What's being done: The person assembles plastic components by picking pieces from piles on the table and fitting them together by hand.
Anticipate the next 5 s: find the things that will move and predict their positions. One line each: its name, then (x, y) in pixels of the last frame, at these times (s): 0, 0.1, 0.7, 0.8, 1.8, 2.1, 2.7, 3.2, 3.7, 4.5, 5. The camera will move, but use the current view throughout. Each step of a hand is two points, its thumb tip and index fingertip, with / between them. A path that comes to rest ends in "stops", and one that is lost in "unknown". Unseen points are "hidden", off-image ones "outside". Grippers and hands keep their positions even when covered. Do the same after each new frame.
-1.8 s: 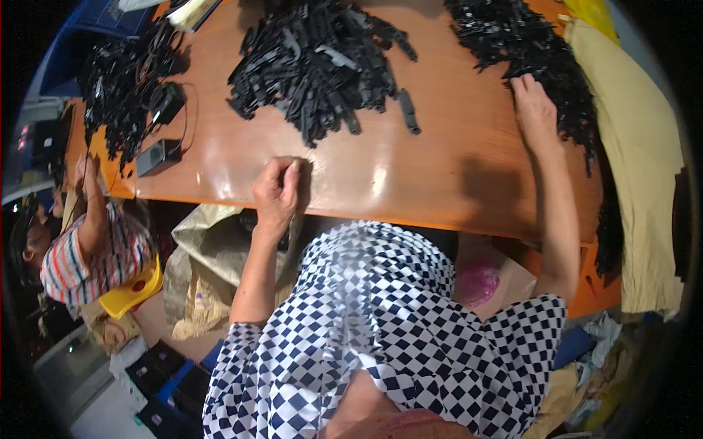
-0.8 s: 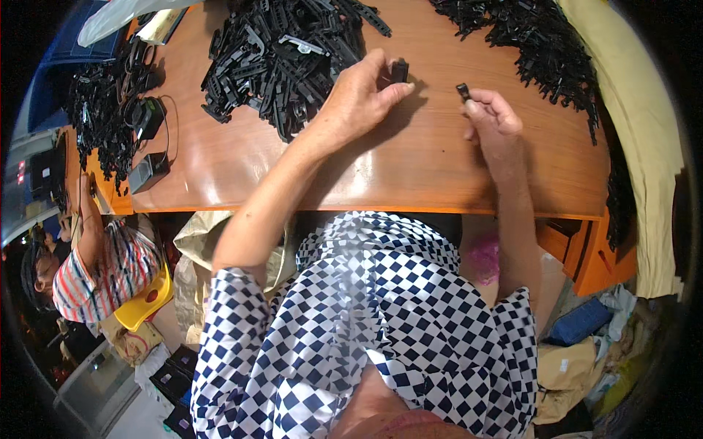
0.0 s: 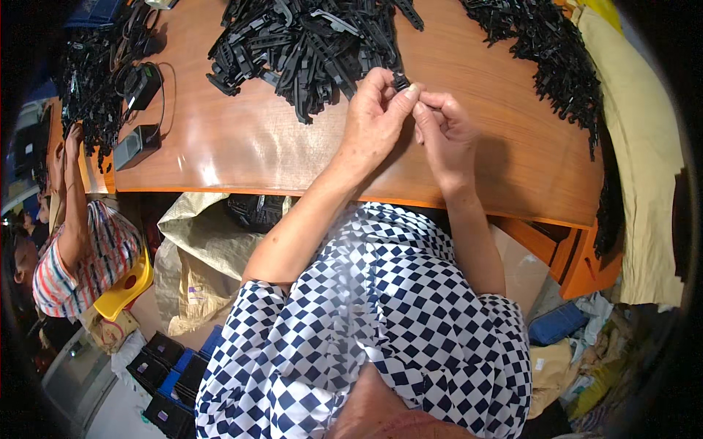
long black plastic housing: (400, 82) (403, 84) (438, 110) (439, 109) hidden hidden (372, 133) (394, 155) (358, 152) hidden hidden
long black plastic housing: hidden hidden hidden hidden hidden (335, 20) (408, 107) (427, 100) (393, 111) (244, 172) hidden
small black plastic lever: hidden hidden hidden hidden (504, 66) (490, 74) (439, 112) hidden hidden hidden hidden
left hand: (415, 92)/(416, 81) (419, 93)/(416, 85) (447, 110)/(450, 98) (448, 110)/(451, 97) (304, 18)/(327, 7) (353, 32)/(348, 22) (418, 80)/(426, 88) (426, 103)/(434, 93) (386, 107)/(390, 85) (259, 169)/(258, 147) (281, 77)/(298, 63)
right hand: (417, 104)/(415, 99) (416, 109)/(416, 104) (428, 129)/(435, 118) (428, 128)/(436, 119) (508, 72)/(508, 54) (504, 69)/(501, 64) (450, 125)/(453, 122) (442, 125)/(442, 121) (396, 142)/(414, 109) (396, 154)/(400, 122) (509, 99)/(511, 93)

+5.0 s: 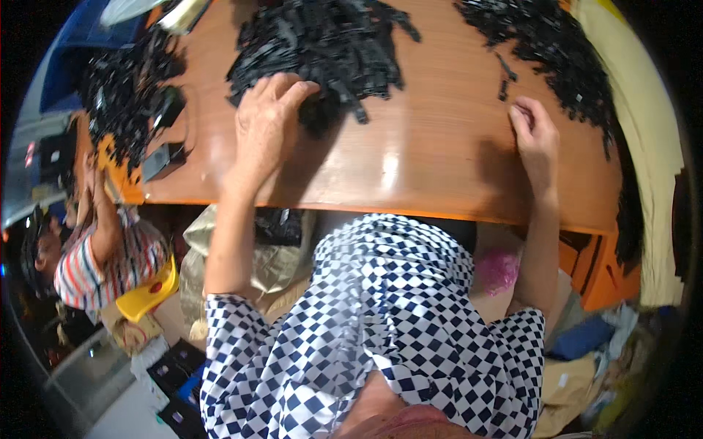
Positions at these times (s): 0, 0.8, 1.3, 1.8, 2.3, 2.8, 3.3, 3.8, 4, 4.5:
small black plastic lever: (504, 88) (493, 101) (476, 125) (414, 121) (401, 109) hidden hidden hidden hidden hidden
small black plastic lever: (506, 67) (506, 67) (506, 67) (506, 67) (506, 67) (506, 67) (506, 67) (506, 67) (502, 64) (452, 84)
long black plastic housing: hidden hidden hidden (350, 85) (379, 92) (385, 104) (380, 137) (290, 130) (291, 133) (292, 140)
long black plastic housing: hidden hidden hidden hidden (309, 109) (309, 109) (309, 109) (309, 109) (309, 104) (322, 100)
left hand: (295, 99)/(309, 86) (307, 102)/(319, 86) (330, 111)/(312, 95) (351, 96)/(334, 81) (389, 113)/(374, 80) (402, 108)/(398, 94) (387, 142)/(389, 125) (304, 126)/(304, 118) (299, 116)/(296, 107) (317, 103)/(315, 103)
right hand: (516, 108)/(518, 102) (492, 96)/(493, 83) (489, 124)/(492, 120) (422, 125)/(424, 115) (390, 110)/(400, 100) (402, 125)/(407, 115) (380, 162)/(388, 145) (476, 97)/(480, 83) (507, 68)/(512, 62) (465, 87)/(459, 76)

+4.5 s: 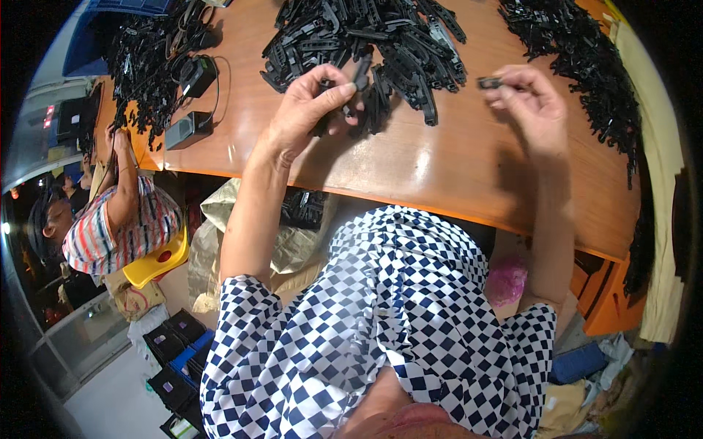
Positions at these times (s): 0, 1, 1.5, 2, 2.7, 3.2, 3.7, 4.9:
small black plastic lever: (491, 82) (433, 115) hidden hidden hidden hidden hidden hidden
long black plastic housing: (322, 121) (388, 118) (382, 126) hidden hidden (390, 170) (369, 185) hidden
long black plastic housing: (357, 83) (409, 100) (409, 115) (420, 125) (418, 135) (412, 141) (382, 160) hidden
left hand: (351, 86)/(348, 86) (420, 112)/(413, 98) (417, 123)/(414, 105) (423, 131)/(422, 116) (402, 131)/(416, 113) (401, 138)/(418, 121) (366, 146)/(383, 132) (281, 104)/(296, 91)
right hand: (501, 88)/(496, 76) (417, 121)/(423, 114) (416, 138)/(426, 114) (416, 151)/(428, 139) (407, 156)/(426, 134) (401, 163)/(420, 138) (381, 178)/(398, 158) (588, 133)/(592, 131)

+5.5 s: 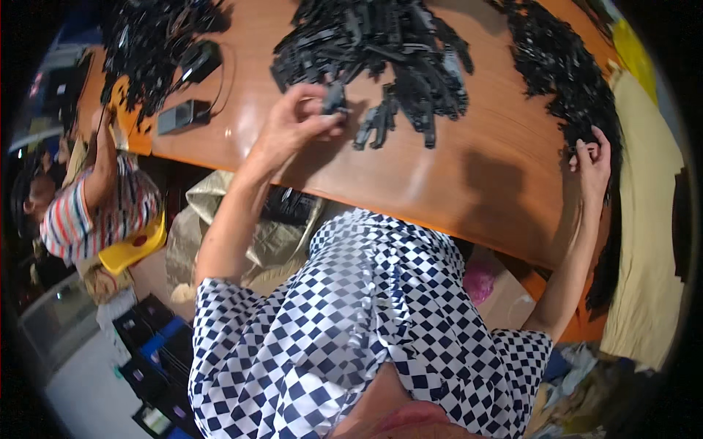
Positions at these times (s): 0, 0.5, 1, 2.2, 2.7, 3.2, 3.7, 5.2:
long black plastic housing: (335, 101) (388, 135) (371, 114) (367, 120) (397, 134) hidden hidden hidden
small black plastic lever: hidden (405, 132) (388, 107) (392, 133) hidden hidden hidden hidden
small black plastic lever: hidden hidden hidden (577, 152) (577, 152) (556, 146) (534, 139) hidden
left hand: (332, 118)/(331, 97) (383, 147)/(392, 121) (374, 124)/(373, 97) (379, 125)/(377, 111) (410, 144)/(412, 124) (344, 118)/(347, 124) (319, 107)/(325, 96) (409, 124)/(413, 118)
right hand: (578, 139)/(585, 129) (397, 140)/(395, 131) (383, 120)/(381, 114) (383, 140)/(382, 134) (405, 161)/(414, 143) (551, 158)/(559, 143) (547, 138)/(547, 129) (420, 153)/(431, 142)

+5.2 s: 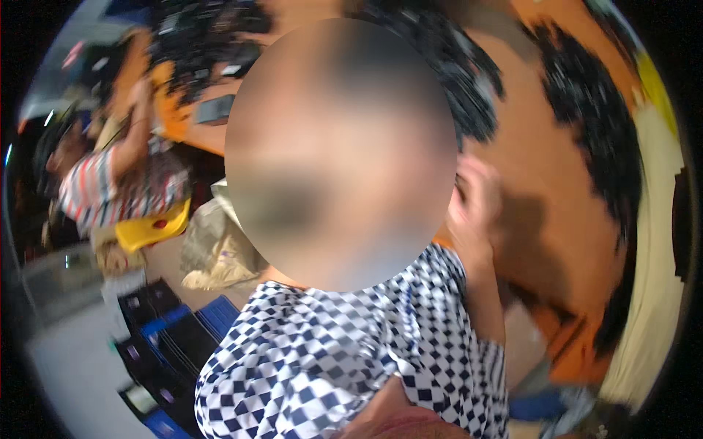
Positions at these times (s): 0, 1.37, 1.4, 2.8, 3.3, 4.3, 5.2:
long black plastic housing: hidden hidden hidden (435, 132) (441, 139) (456, 156) (448, 156)
left hand: (440, 152)/(444, 145) (377, 129)/(395, 121) (375, 124)/(395, 117) (435, 138)/(442, 120) (446, 149)/(452, 129) (451, 159)/(461, 143) (442, 148)/(457, 146)
right hand: (446, 177)/(457, 169) (561, 199)/(563, 194) (568, 195)/(570, 190) (455, 141)/(457, 137) (454, 160)/(453, 155) (467, 178)/(473, 162) (454, 171)/(459, 156)

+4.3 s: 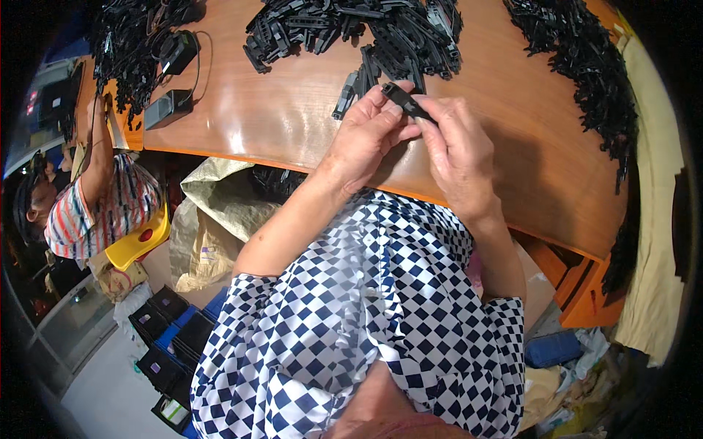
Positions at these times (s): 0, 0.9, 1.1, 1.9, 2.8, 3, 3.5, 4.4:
long black plastic housing: (404, 101) (394, 104) (396, 105) (394, 126) (345, 86) (345, 86) (345, 108) (317, 70)
left hand: (399, 105)/(410, 85) (383, 96)/(404, 89) (371, 94)/(401, 92) (368, 99)/(399, 111) (325, 71)/(349, 75) (325, 72)/(347, 76) (329, 85)/(352, 96) (330, 73)/(324, 60)
right hand: (422, 124)/(424, 104) (406, 119)/(407, 100) (412, 123)/(410, 103) (441, 141)/(447, 133) (509, 202)/(507, 201) (542, 202)/(537, 197) (523, 188)/(521, 183) (584, 118)/(593, 112)

